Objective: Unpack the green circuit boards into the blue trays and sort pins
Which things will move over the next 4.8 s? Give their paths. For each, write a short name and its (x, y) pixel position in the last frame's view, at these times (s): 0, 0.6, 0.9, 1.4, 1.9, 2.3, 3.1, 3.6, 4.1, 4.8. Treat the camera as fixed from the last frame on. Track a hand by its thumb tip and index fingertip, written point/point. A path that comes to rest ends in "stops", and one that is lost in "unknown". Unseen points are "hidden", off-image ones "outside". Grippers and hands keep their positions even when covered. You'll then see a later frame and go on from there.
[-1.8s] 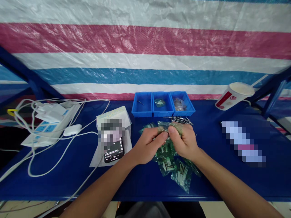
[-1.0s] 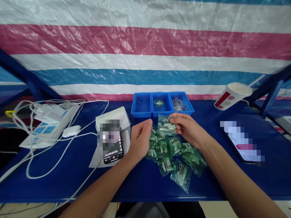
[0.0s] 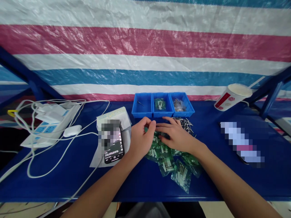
green plastic bag of pins: (157, 135) (157, 134) (158, 131) (165, 125) (165, 126) (164, 123) (164, 127) (162, 127) stops
left hand: (154, 121)/(151, 131) (156, 123)/(153, 131) (154, 124)/(156, 125) (162, 125)/(159, 134) (162, 126)/(158, 137) (164, 126)/(164, 137) (161, 125)/(159, 140) (160, 125)/(156, 141) (161, 129)/(156, 145) (161, 131)/(156, 145)
right hand: (161, 136)/(153, 131) (160, 132)/(154, 134) (163, 126)/(158, 125) (172, 117)/(170, 116) (164, 124)/(169, 133) (166, 122)/(166, 132) (163, 125)/(164, 139) (164, 125)/(167, 139) (163, 130)/(171, 144) (163, 131)/(165, 144)

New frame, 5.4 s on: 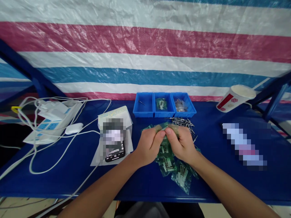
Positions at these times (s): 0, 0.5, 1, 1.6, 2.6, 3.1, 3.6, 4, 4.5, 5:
green plastic bag of pins: (164, 128) (165, 129) (164, 129) (165, 127) (166, 112) (162, 105) stops
green plastic bag of pins: hidden hidden hidden hidden (153, 132) (153, 132) (156, 132) (155, 130) (156, 124) (162, 120)
left hand: (165, 130)/(158, 145) (164, 130)/(158, 143) (164, 129)/(157, 143) (163, 126)/(158, 142) (147, 114)/(142, 128) (159, 127)/(158, 130) (160, 130)/(159, 131) (160, 126)/(159, 129) (156, 119)/(150, 111) (159, 121)/(158, 131)
right hand: (165, 131)/(170, 143) (167, 130)/(177, 143) (167, 130)/(176, 143) (166, 127)/(169, 143) (171, 112)/(170, 113) (162, 133)/(159, 125) (163, 134)/(159, 133) (159, 134)/(155, 129) (163, 123)/(160, 124) (165, 121)/(163, 121)

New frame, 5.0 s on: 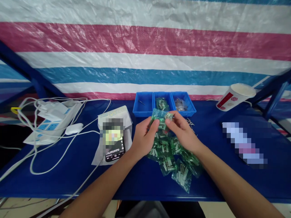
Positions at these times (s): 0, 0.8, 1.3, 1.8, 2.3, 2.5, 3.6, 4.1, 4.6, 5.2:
green plastic bag of pins: (161, 120) (160, 126) (160, 127) (160, 127) (163, 128) (163, 128) (163, 128) (163, 128) (162, 127) (161, 104)
left hand: (159, 121)/(158, 131) (165, 127)/(165, 131) (164, 126)/(162, 136) (162, 123)/(159, 140) (163, 126)/(156, 139) (163, 126)/(156, 140) (167, 128)/(162, 139) (166, 129)/(166, 135) (165, 127)/(161, 137) (138, 110)/(140, 129)
right hand: (165, 121)/(163, 121) (166, 122)/(164, 133) (164, 125)/(164, 136) (164, 126)/(167, 140) (165, 128)/(169, 142) (165, 128)/(166, 143) (166, 127)/(169, 141) (166, 127)/(170, 141) (164, 127)/(169, 139) (170, 111)/(167, 112)

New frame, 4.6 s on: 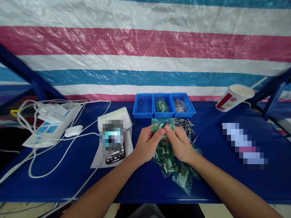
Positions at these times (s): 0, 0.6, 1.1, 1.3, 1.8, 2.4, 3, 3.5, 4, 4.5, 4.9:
green plastic bag of pins: (163, 128) (162, 106) stops
green plastic bag of pins: hidden (164, 135) (164, 135) (164, 135) (164, 134) (166, 133) (170, 120) (163, 122) (163, 129) stops
left hand: (165, 128)/(161, 138) (138, 112)/(140, 130) (157, 122)/(151, 134) (158, 123)/(151, 134) (158, 123)/(152, 134) (158, 124)/(152, 134) (156, 120)/(152, 131) (162, 124)/(158, 135) (161, 123)/(158, 138) (161, 123)/(158, 139) (161, 124)/(157, 137)
right hand: (164, 128)/(170, 140) (170, 112)/(167, 113) (164, 132)/(163, 125) (161, 137)/(162, 129) (165, 128)/(163, 126) (166, 131)/(168, 134) (172, 117)/(171, 123) (171, 112)/(164, 126) (165, 121)/(166, 136) (169, 120)/(158, 139) (164, 124)/(160, 139)

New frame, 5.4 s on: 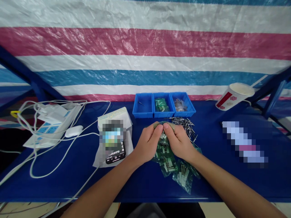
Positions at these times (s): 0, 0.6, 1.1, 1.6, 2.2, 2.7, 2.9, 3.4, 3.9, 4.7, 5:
green plastic bag of pins: (162, 130) (166, 97) (160, 103) stops
green plastic bag of pins: (154, 131) (154, 131) (154, 131) (154, 131) (154, 131) (154, 133) (154, 130) (163, 118) (162, 126) (160, 129) (160, 130)
left hand: (162, 125)/(158, 136) (150, 115)/(155, 129) (153, 117)/(154, 129) (135, 112)/(140, 116) (151, 118)/(151, 126) (151, 118)/(150, 125) (151, 119)/(151, 125) (152, 117)/(153, 119) (157, 120)/(157, 129) (158, 121)/(156, 134) (157, 122)/(153, 135)
right hand: (163, 126)/(167, 140) (167, 94)/(166, 94) (157, 107)/(158, 105) (159, 117)/(157, 117) (156, 138)/(152, 134) (159, 137)/(152, 130) (159, 134)/(154, 134) (166, 114)/(166, 113) (159, 119)/(163, 128) (160, 123)/(166, 136) (160, 124)/(166, 136)

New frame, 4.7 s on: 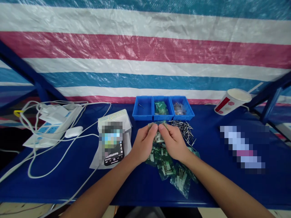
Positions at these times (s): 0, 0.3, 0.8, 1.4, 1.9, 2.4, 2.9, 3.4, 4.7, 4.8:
green plastic bag of pins: (158, 133) (158, 133) (159, 131) (158, 131) (159, 131) (160, 132) (161, 126) (161, 107) stops
green plastic bag of pins: (151, 153) (151, 153) (151, 153) (151, 153) (151, 153) (151, 153) (151, 153) (151, 153) (153, 147) (152, 146)
left hand: (157, 125)/(154, 137) (156, 125)/(152, 138) (154, 122)/(159, 138) (157, 126)/(158, 137) (157, 128)/(155, 140) (158, 127)/(155, 139) (147, 117)/(145, 134) (151, 120)/(146, 133) (146, 118)/(144, 130) (145, 118)/(143, 130)
right hand: (159, 126)/(164, 139) (159, 127)/(164, 139) (164, 121)/(162, 139) (159, 125)/(162, 137) (159, 129)/(164, 140) (160, 126)/(165, 138) (163, 120)/(169, 126) (161, 121)/(159, 123) (150, 144)/(149, 136) (150, 148)/(151, 141)

